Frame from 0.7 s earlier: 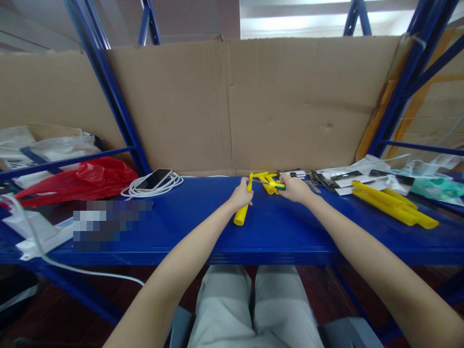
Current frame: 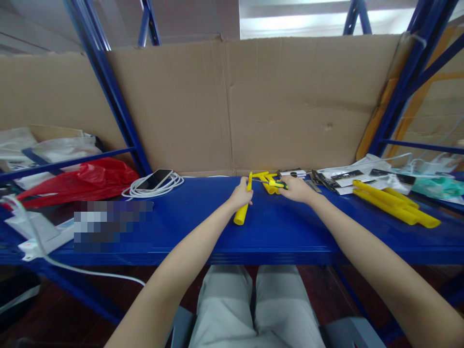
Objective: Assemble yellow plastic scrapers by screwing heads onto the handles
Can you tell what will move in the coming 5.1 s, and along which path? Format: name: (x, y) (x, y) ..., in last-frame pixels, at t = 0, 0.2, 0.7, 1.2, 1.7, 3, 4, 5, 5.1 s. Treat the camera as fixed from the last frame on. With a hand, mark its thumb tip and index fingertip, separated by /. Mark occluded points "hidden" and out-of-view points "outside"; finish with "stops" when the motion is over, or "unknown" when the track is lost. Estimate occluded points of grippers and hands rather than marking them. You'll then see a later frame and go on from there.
green and yellow screwdriver: (277, 185) (277, 186) (277, 186) (278, 185) (277, 185) (277, 186) (269, 201) stops
left hand: (251, 191)/(250, 181) (252, 192)/(251, 181) (252, 192)/(252, 181) (252, 192)/(251, 181) (252, 192)/(251, 182) (251, 192)/(251, 181) (254, 191)/(254, 179) (262, 193)/(265, 180) (262, 193)/(266, 180)
right hand: (280, 189)/(279, 185) (280, 190)/(280, 184) (280, 190)/(279, 184) (280, 190)/(279, 182) (281, 190)/(279, 182) (277, 191)/(278, 189) (269, 206)/(271, 201) (267, 180)/(270, 183) (267, 179)/(270, 183)

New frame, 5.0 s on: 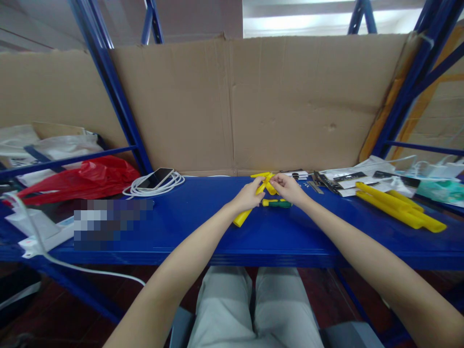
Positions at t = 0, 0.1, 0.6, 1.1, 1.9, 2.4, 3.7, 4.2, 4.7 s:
yellow T-shaped scraper: (251, 204) (251, 204) (251, 203) (246, 199) (248, 198) (266, 194) (245, 177) (257, 175) (265, 182)
left hand: (264, 193)/(267, 180) (264, 193)/(268, 180) (265, 193)/(268, 179) (258, 186)/(259, 176) (258, 185)/(256, 175) (278, 182)/(278, 173) (252, 166)/(248, 154) (246, 184)/(257, 172) (256, 195)/(268, 188)
right hand: (268, 181)/(271, 184) (269, 180)/(272, 183) (270, 179)/(273, 181) (275, 176)/(278, 178) (312, 187)/(311, 187) (314, 182)/(312, 183) (312, 190)/(308, 192) (312, 192)/(304, 192) (307, 191)/(298, 186)

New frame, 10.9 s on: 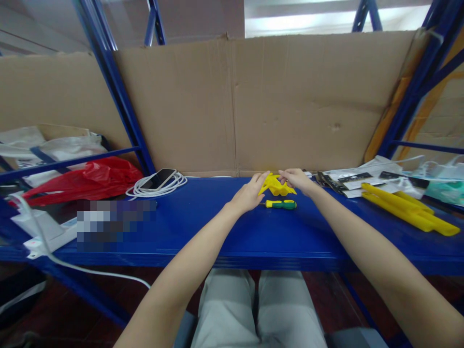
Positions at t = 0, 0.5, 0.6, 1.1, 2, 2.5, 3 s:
left hand: (262, 195)/(270, 172) (264, 193)/(265, 170) (265, 194)/(267, 174) (263, 184)/(266, 171) (268, 188)/(262, 188) (274, 193)/(267, 185) (270, 193)/(267, 186)
right hand: (279, 173)/(279, 181) (282, 167)/(288, 172) (288, 165)/(294, 170) (288, 166)/(283, 169) (288, 178)/(283, 177) (282, 186)/(279, 186) (278, 190)/(276, 186)

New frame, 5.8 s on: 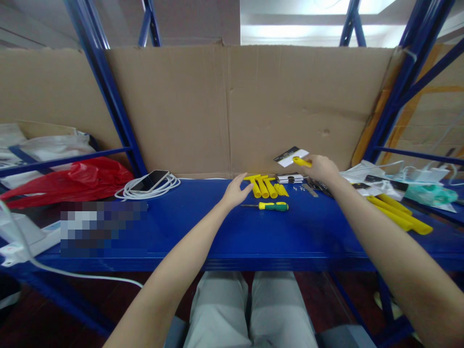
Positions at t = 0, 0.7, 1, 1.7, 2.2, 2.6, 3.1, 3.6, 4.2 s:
yellow T-shaped scraper: (304, 162) (261, 177) (252, 180) (243, 180) (224, 179) (222, 182) (231, 190) stops
black and white packaging card: (290, 156) (251, 170) (252, 173) (247, 175) (246, 180) (266, 169) (286, 173) (286, 176) (282, 177)
left hand: (249, 184)/(248, 174) (252, 179)/(253, 171) (257, 184)/(258, 176) (235, 168)/(241, 170) (223, 173)/(226, 172) (221, 173)/(216, 172) (237, 179)/(227, 172) (239, 180)/(232, 173) (237, 180)/(241, 180)
right hand: (307, 166)/(309, 163) (260, 179)/(262, 177) (258, 183)/(260, 177) (260, 174)/(262, 177) (261, 173)/(265, 177) (280, 167)/(282, 166) (294, 170)/(293, 168) (292, 174)/(294, 169) (281, 174)/(279, 173)

